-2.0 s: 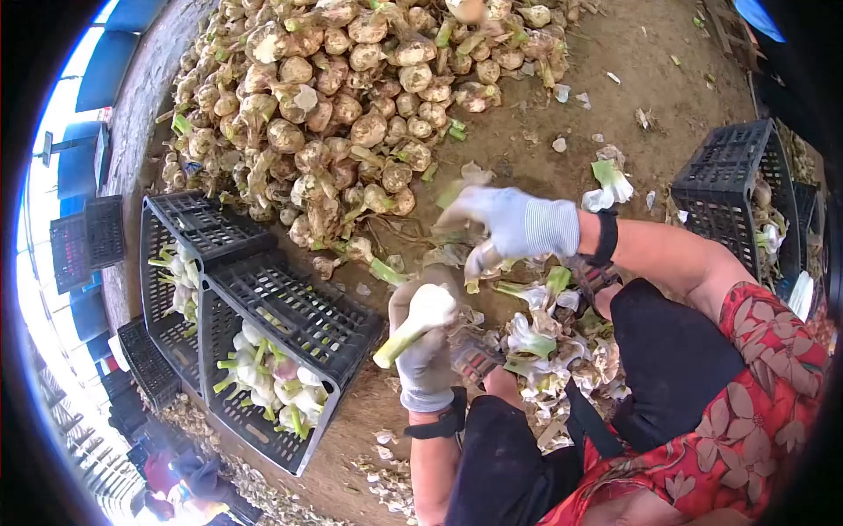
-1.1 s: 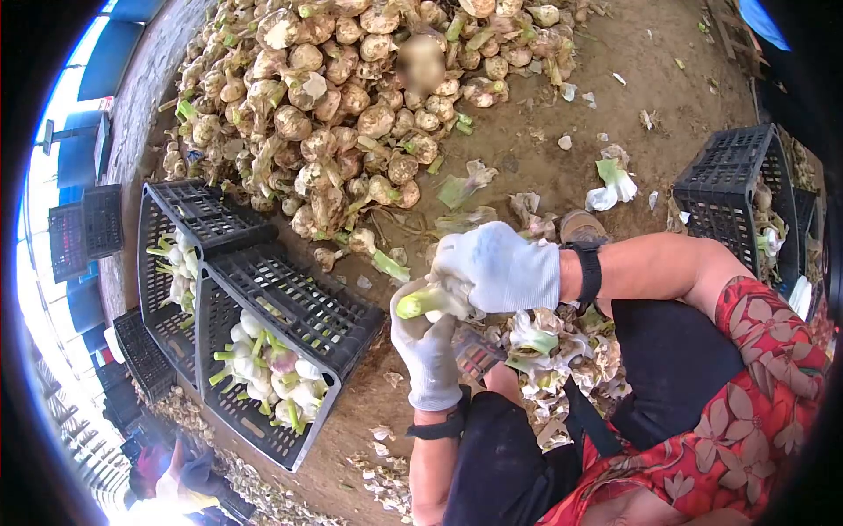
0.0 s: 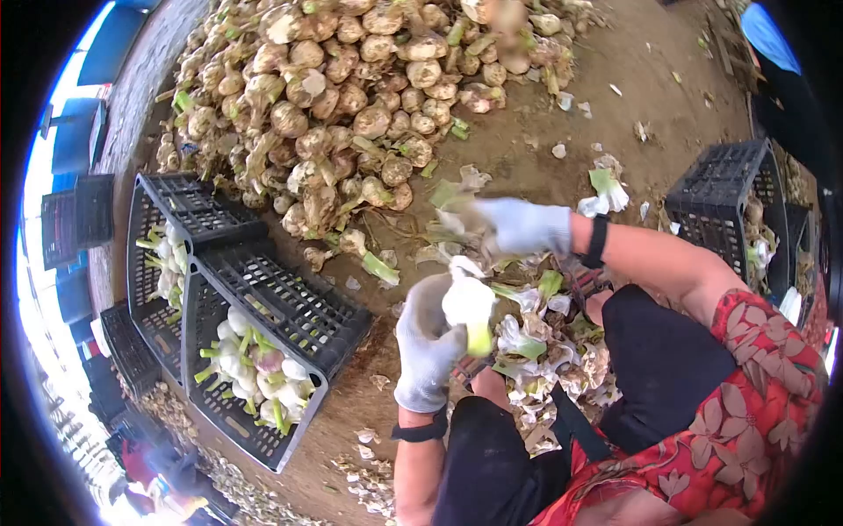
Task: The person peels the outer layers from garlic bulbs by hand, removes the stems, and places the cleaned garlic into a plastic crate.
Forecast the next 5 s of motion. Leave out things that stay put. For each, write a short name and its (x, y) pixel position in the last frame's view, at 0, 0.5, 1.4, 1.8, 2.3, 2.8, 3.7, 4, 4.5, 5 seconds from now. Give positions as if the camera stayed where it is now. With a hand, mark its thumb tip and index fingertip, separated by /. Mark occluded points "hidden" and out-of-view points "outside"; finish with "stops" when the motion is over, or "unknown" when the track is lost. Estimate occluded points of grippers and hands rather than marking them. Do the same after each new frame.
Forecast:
white garlic bulb with long green stem: (468, 302) (454, 259) (367, 271) (134, 296) hidden hidden hidden hidden hidden hidden
small garlic bulb with short green stem: (353, 243) (353, 243) (353, 243) (353, 243) (368, 238) (449, 231) (426, 261) (425, 271) (411, 267) (412, 280)
left hand: (475, 320)/(451, 280) (438, 284)/(429, 277) (374, 273)/(377, 255) (177, 302)/(189, 279) (371, 228)/(357, 235) (441, 237)/(445, 222) (445, 273)/(395, 247) (456, 281)/(388, 260) (376, 263)/(426, 245) (375, 282)/(413, 259)
right hand: (479, 248)/(447, 208) (454, 290)/(438, 234) (448, 237)/(435, 210) (534, 358)/(511, 352) (487, 305)/(474, 294) (442, 222)/(445, 227) (445, 252)/(438, 246) (435, 255)/(430, 252) (441, 243)/(424, 241) (455, 286)/(444, 290)

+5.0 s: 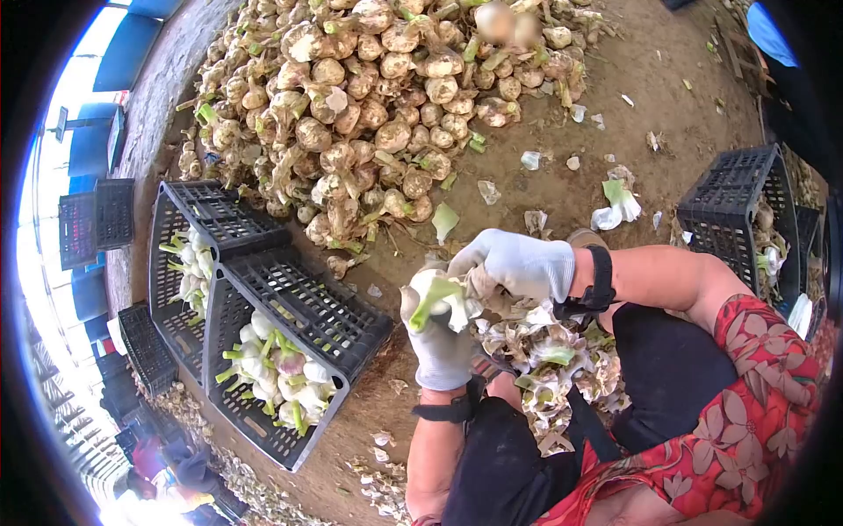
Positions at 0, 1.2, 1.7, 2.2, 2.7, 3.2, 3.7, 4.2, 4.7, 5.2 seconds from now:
small garlic bulb with short green stem: (432, 289) (477, 298) (465, 286) (480, 298) (477, 291) (462, 292) (464, 293) (464, 295) (153, 270) hidden
left hand: (398, 290)/(433, 270) (489, 305)/(465, 275) (480, 299)/(435, 262) (491, 317)/(466, 271) (488, 311)/(463, 267) (479, 310)/(446, 273) (486, 308)/(449, 273) (483, 315)/(447, 271) (245, 278)/(257, 257) (329, 208)/(308, 201)
right hand: (472, 295)/(461, 299) (483, 266)/(472, 262) (477, 281)/(467, 269) (479, 293)/(484, 281) (477, 305)/(467, 273) (484, 293)/(472, 280) (499, 223)/(495, 212) (483, 236)/(487, 231) (511, 235)/(509, 231) (525, 250)/(520, 248)

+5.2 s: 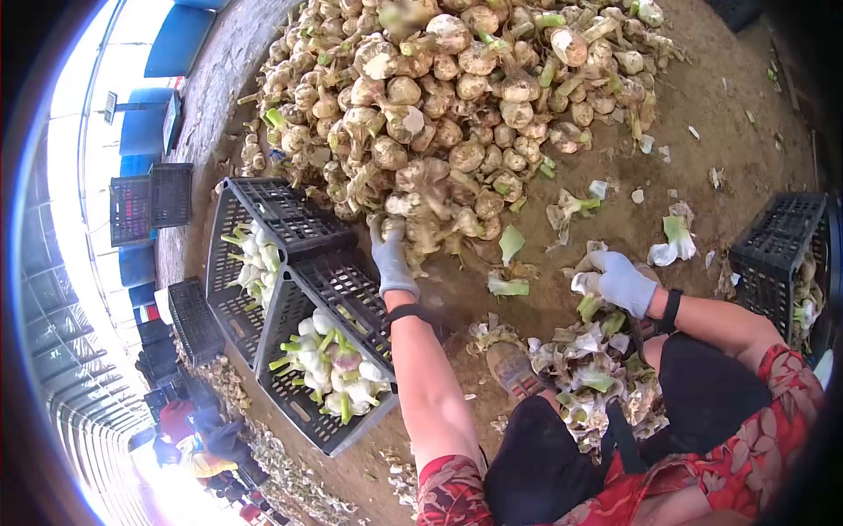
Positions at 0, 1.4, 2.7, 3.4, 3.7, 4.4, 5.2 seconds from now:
large garlic bulb with long green stem: (391, 226) outside (572, 523) outside outside outside outside
left hand: (400, 221)/(378, 211) outside (536, 516)/(588, 514) outside/(555, 524) outside outside outside
right hand: (584, 283)/(579, 280) outside (601, 521)/(588, 516) outside outside outside outside

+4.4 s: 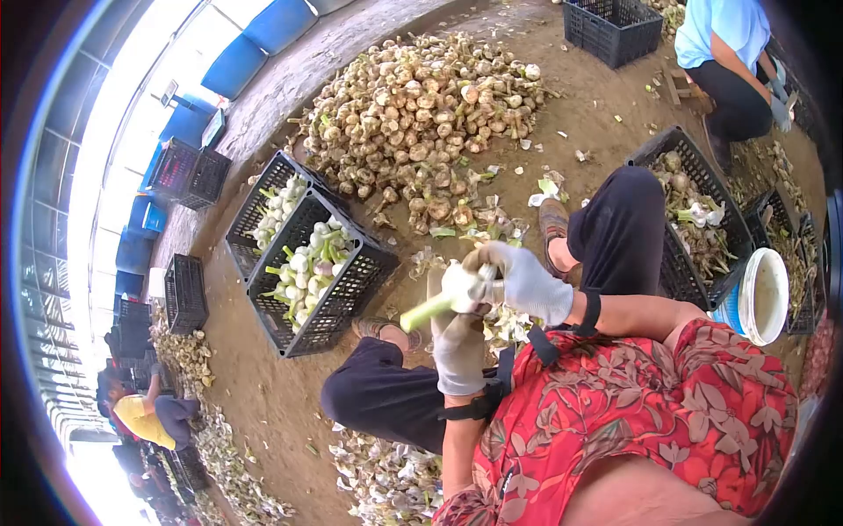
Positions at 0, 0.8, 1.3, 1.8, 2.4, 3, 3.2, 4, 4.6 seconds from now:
large garlic bulb with long green stem: (462, 288) (450, 308) (466, 303) (406, 321) (300, 253) hidden hidden hidden hidden
small garlic bulb with thin stem: hidden hidden hidden hidden hidden (514, 183) (514, 183) (494, 214) (476, 239)
heap of loose garlic peels: (507, 322) (507, 322) (507, 322) (507, 322) (507, 322) (516, 285) (479, 322) (458, 321) (498, 326)
left hand: (448, 313)/(442, 275) (469, 313)/(434, 286) (462, 313)/(449, 278) (391, 307)/(414, 288) (283, 259)/(306, 239) (546, 308)/(544, 284) (485, 367)/(493, 345) (488, 316)/(479, 305) (486, 253)/(465, 231)
right hand: (468, 295)/(471, 277) (464, 288)/(457, 287) (477, 263)/(478, 261) (486, 241)/(477, 232) (458, 117)/(448, 117) (486, 107)/(487, 114) (493, 103)/(493, 109) (510, 90)/(502, 93) (470, 241)/(473, 230)

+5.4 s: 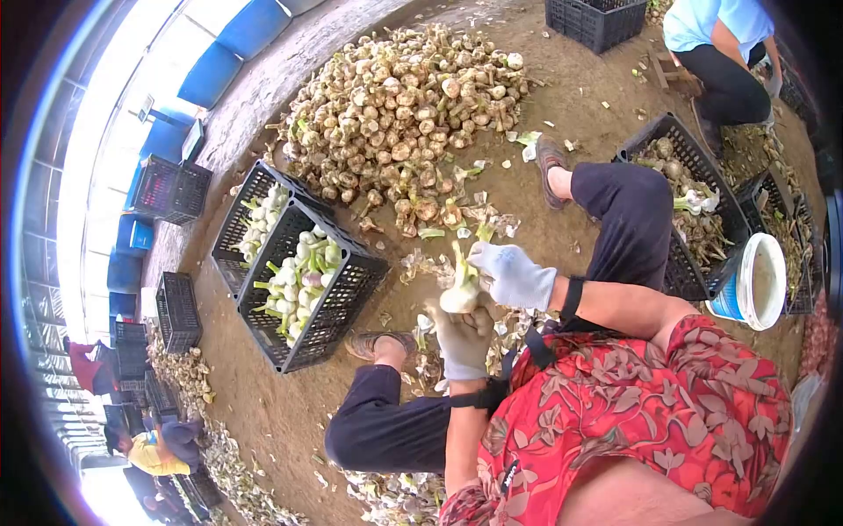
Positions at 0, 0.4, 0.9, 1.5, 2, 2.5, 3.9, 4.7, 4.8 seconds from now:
small garlic bulb with thin stem: (460, 295) (451, 302) (452, 302) (451, 294) (451, 285) (419, 302) (421, 288) (430, 300) (430, 298)
garlic bulb with thick green stem: (450, 213) (450, 213) (450, 213) (450, 213) (450, 213) (450, 213) (450, 213) (455, 222) (452, 241)
left hand: (434, 299)/(471, 288) (427, 301)/(445, 284) (434, 303)/(450, 287) (438, 299)/(452, 289) (439, 296)/(457, 279) (415, 303)/(420, 291) (412, 299)/(418, 281) (436, 287)/(429, 283) (435, 283)/(420, 280)
right hand: (480, 281)/(465, 266) (480, 302)/(467, 303) (487, 278)/(473, 261) (474, 291)/(465, 280) (468, 297)/(462, 294) (486, 248)/(479, 251) (477, 270)/(481, 265) (453, 210)/(452, 211) (451, 222)/(452, 225)

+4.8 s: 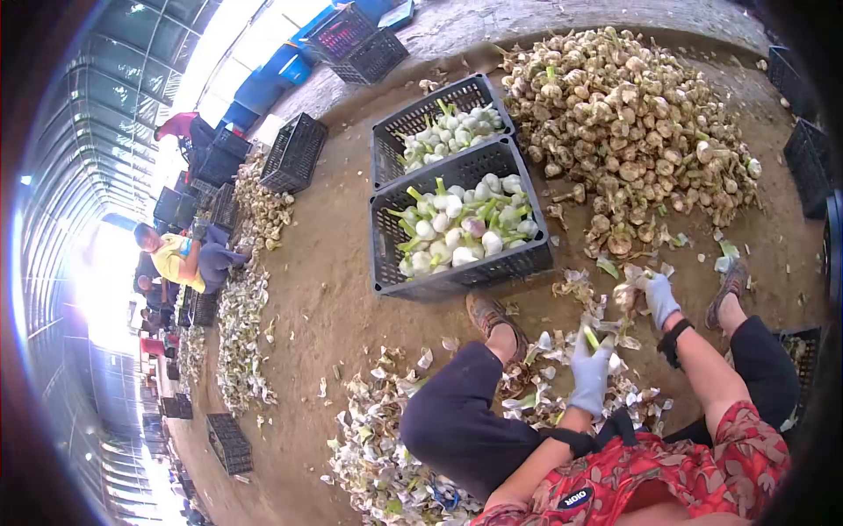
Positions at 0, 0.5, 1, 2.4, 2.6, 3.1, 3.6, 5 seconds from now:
small garlic bulb with thin stem: (602, 352) (618, 392) (609, 390) (615, 413) (611, 401) (601, 394) (589, 390) (559, 291)
garlic bulb with thick green stem: (626, 293) (627, 361) (624, 358) (635, 382) (639, 363) (617, 372) (592, 363) (557, 265)
left hand: (609, 337)/(594, 320) (640, 383)/(616, 345) (594, 347)/(627, 353) (624, 401)/(630, 357) (623, 378)/(619, 345) (593, 362)/(614, 354) (577, 361)/(603, 355) (530, 263)/(558, 259)
right hand: (638, 276)/(634, 279) (631, 342)/(626, 334) (647, 356)/(644, 339) (653, 369)/(653, 356) (659, 360)/(662, 351) (716, 335)/(712, 334) (626, 391)/(623, 372) (701, 293)/(687, 298)

